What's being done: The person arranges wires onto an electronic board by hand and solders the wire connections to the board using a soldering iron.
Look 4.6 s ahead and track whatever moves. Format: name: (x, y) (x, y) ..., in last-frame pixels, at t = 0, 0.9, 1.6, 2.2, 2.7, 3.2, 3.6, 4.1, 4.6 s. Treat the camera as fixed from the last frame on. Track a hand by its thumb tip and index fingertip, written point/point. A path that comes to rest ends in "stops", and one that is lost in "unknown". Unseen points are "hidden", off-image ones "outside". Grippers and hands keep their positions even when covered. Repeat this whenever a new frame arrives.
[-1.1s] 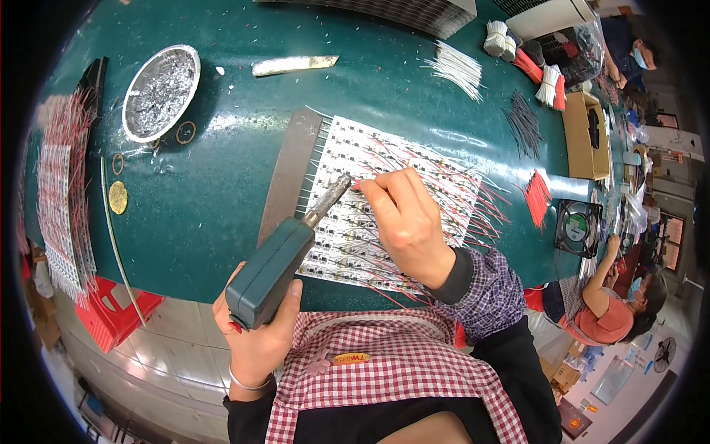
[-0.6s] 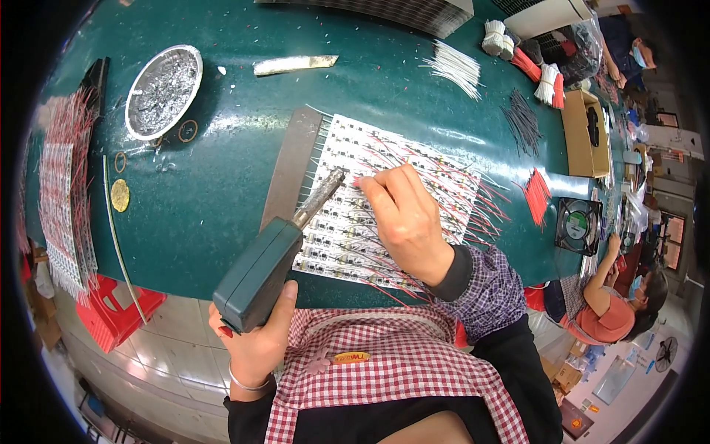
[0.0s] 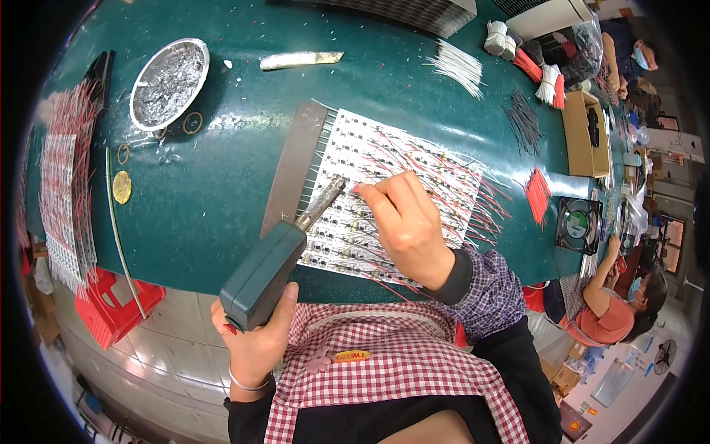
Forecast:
green soldering gun: (275, 260) (264, 268) (274, 274) (262, 280) (262, 285) (273, 287) (255, 292) (261, 298) (270, 299)
small bunch of thin red wires: (357, 186) (360, 187) (352, 200) (353, 200) (348, 213) (349, 212) (349, 212) (343, 228) (344, 225)
left hand: (291, 286)/(278, 279) (287, 290)/(268, 278) (289, 301)/(274, 291) (282, 303)/(268, 290) (282, 309)/(267, 295) (288, 311)/(275, 301) (274, 316)/(256, 298) (279, 322)/(266, 307) (284, 322)/(273, 311)
right hand: (381, 204)/(365, 186) (380, 206)/(365, 188) (372, 219)/(359, 202) (373, 218)/(360, 203) (368, 226)/(355, 216) (370, 228)/(352, 215) (370, 227)/(354, 215) (361, 239)/(349, 231) (362, 239)/(349, 229)

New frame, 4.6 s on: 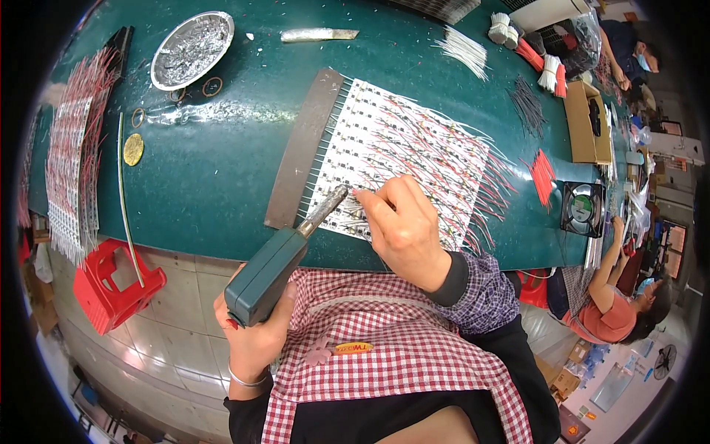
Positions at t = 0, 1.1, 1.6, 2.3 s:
green soldering gun: (276, 263) (263, 271) (272, 275) (258, 282)
left hand: (290, 288)/(279, 276) (281, 294)/(267, 280) (287, 299)/(276, 288) (279, 305)/(264, 291)

